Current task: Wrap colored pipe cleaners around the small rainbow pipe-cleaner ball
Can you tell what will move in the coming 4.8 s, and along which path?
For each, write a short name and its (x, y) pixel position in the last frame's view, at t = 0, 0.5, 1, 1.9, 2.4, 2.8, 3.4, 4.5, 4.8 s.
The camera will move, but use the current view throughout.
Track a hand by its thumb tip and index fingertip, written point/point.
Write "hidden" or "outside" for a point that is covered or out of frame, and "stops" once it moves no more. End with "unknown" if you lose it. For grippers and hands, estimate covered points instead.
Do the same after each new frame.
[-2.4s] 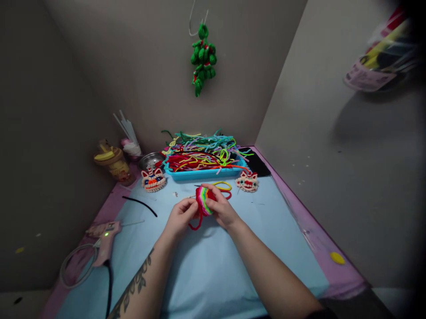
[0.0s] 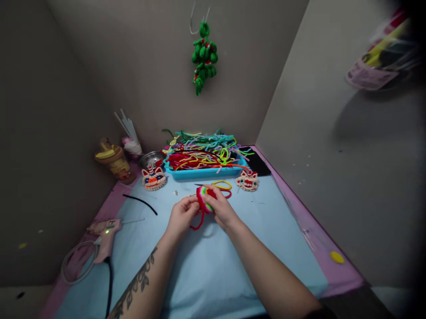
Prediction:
rainbow pipe-cleaner ball with red tail: (206, 199) (205, 199) (206, 198) (195, 194) (185, 191) (202, 198) (206, 196) stops
left hand: (202, 203)/(202, 200) (202, 202)/(201, 199) (201, 201)/(201, 199) (199, 200)/(196, 197) (189, 194)/(186, 196) (206, 206)/(198, 196) (200, 201)/(198, 207) stops
right hand: (204, 194)/(205, 186) (203, 195)/(204, 188) (203, 195)/(205, 187) (207, 191)/(209, 184) (191, 210)/(195, 213) (207, 192)/(206, 188) (204, 195)/(209, 185) (203, 195)/(211, 185) (206, 192)/(210, 186)

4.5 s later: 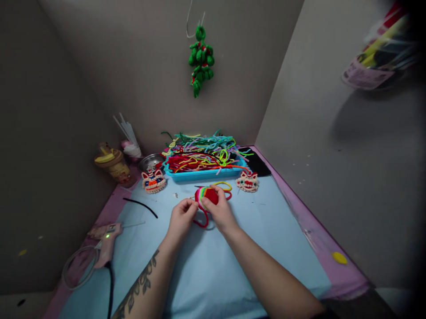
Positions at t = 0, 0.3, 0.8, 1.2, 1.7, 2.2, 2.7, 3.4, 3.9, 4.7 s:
rainbow pipe-cleaner ball with red tail: (206, 198) (206, 198) (184, 194) (184, 194) (179, 194) (186, 197) stops
left hand: (200, 203)/(198, 208) (199, 202)/(199, 207) (184, 194)/(185, 195) (183, 194)/(185, 194) (179, 194)/(181, 194) (183, 194)/(186, 194) (183, 195)/(187, 195) (185, 195)/(186, 196) (185, 195)/(185, 198) (191, 201)/(187, 200)
right hand: (202, 198)/(210, 187) (205, 195)/(210, 188) (202, 198)/(205, 197) (197, 207)/(196, 208) (203, 204)/(198, 205) (201, 199)/(201, 199) (199, 199)/(201, 200) (202, 200)/(202, 197) (204, 200)/(205, 203) (200, 204)/(202, 207)

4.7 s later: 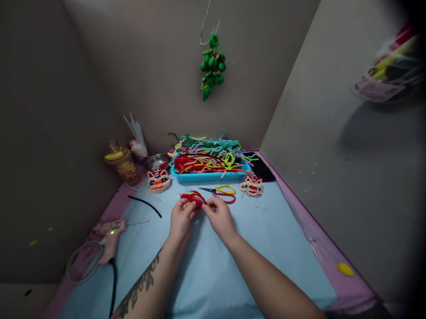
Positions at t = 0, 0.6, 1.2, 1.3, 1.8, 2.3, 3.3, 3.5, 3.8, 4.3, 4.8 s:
rainbow pipe-cleaner ball with red tail: (193, 198) (194, 196) (196, 197) (195, 197) (196, 198) (196, 198) (200, 202) (203, 200) (201, 198) (198, 196) (199, 195)
left hand: (197, 202)/(192, 201) (198, 202)/(195, 201) (199, 202)/(198, 201) (200, 202)/(199, 201) (204, 203)/(204, 201) (203, 202)/(203, 203) (210, 214)/(211, 218) (212, 217)/(212, 220) (209, 209)/(210, 211) (208, 204)/(207, 204) (199, 200)/(198, 203)
right hand: (205, 205)/(207, 209) (205, 204)/(206, 206) (207, 202)/(209, 203) (207, 201)/(209, 203) (211, 203)/(210, 205) (209, 203)/(207, 205) (209, 205)/(206, 207) (209, 204)/(206, 206) (211, 201)/(210, 191) (208, 202)/(208, 196) (207, 203)/(202, 204)

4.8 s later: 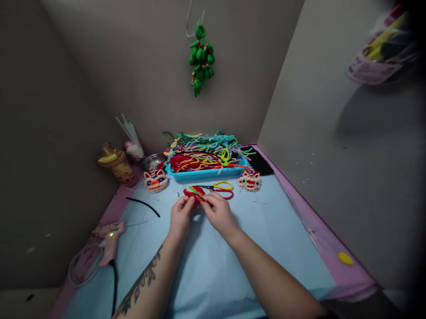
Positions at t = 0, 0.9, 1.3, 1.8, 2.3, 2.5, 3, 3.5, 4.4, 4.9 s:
rainbow pipe-cleaner ball with red tail: (194, 193) (199, 196) (209, 199) (214, 207) (192, 194) (194, 194) (191, 194) (204, 196) (209, 205) (213, 210)
left hand: (195, 198)/(195, 202) (204, 206)/(206, 208) (211, 213)/(213, 218) (216, 216)/(217, 221) (195, 199)/(193, 200) (199, 201)/(196, 199) (198, 202)/(195, 202) (205, 206)/(205, 205) (212, 210)/(208, 208) (209, 206)/(206, 206)
right hand: (203, 201)/(198, 203) (206, 200)/(202, 200) (206, 201)/(204, 204) (212, 190)/(209, 185) (204, 200)/(199, 197) (203, 200)/(198, 199) (201, 203)/(193, 203) (204, 200)/(199, 194) (212, 191)/(213, 196) (211, 192)/(211, 195)

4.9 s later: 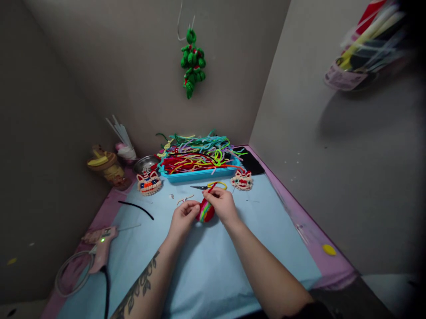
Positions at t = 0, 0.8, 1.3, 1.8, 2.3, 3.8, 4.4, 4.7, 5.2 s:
rainbow pipe-cleaner ball with red tail: (206, 210) (206, 218) (204, 218) (203, 219) (204, 219) (192, 194) (183, 191) (185, 192) (192, 194)
left hand: (203, 207)/(200, 206) (202, 213)/(194, 208) (201, 216)/(192, 210) (199, 214)/(200, 215) (200, 215)/(201, 219) (190, 204)/(186, 194) (179, 198)/(176, 193) (183, 198)/(179, 196) (190, 199)/(187, 198)
right hand: (204, 192)/(205, 196) (201, 207)/(206, 212) (200, 206)/(206, 213) (203, 211)/(204, 205) (201, 211)/(204, 205) (192, 212)/(186, 212) (200, 194)/(201, 193) (193, 199)/(197, 197) (200, 194)/(205, 192)

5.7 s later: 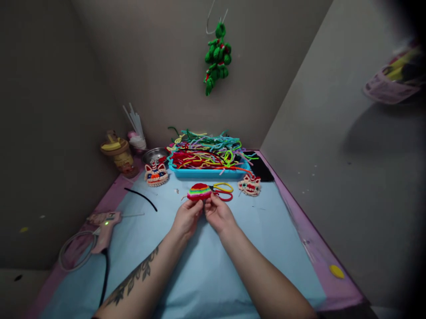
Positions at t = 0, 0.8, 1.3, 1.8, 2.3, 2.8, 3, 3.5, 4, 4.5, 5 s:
rainbow pipe-cleaner ball with red tail: (199, 192) (196, 189) (199, 189) (200, 188) (197, 189) (189, 190) (190, 191) (193, 192) stops
left hand: (204, 201)/(203, 198) (200, 200)/(200, 201) (193, 195)/(194, 197) (195, 195)/(197, 196) (195, 194)/(196, 197) (187, 190)/(190, 192) (187, 190)/(189, 193) (191, 192)/(194, 193) stops
right hand: (207, 192)/(212, 194) (204, 196)/(209, 193) (207, 194)/(212, 193) (207, 195)/(213, 191) (208, 194)/(212, 196) (208, 197)/(208, 194) (206, 202)/(204, 201) (207, 195)/(208, 196) (205, 196)/(206, 196) (204, 197)/(208, 196) (201, 201)/(203, 199)

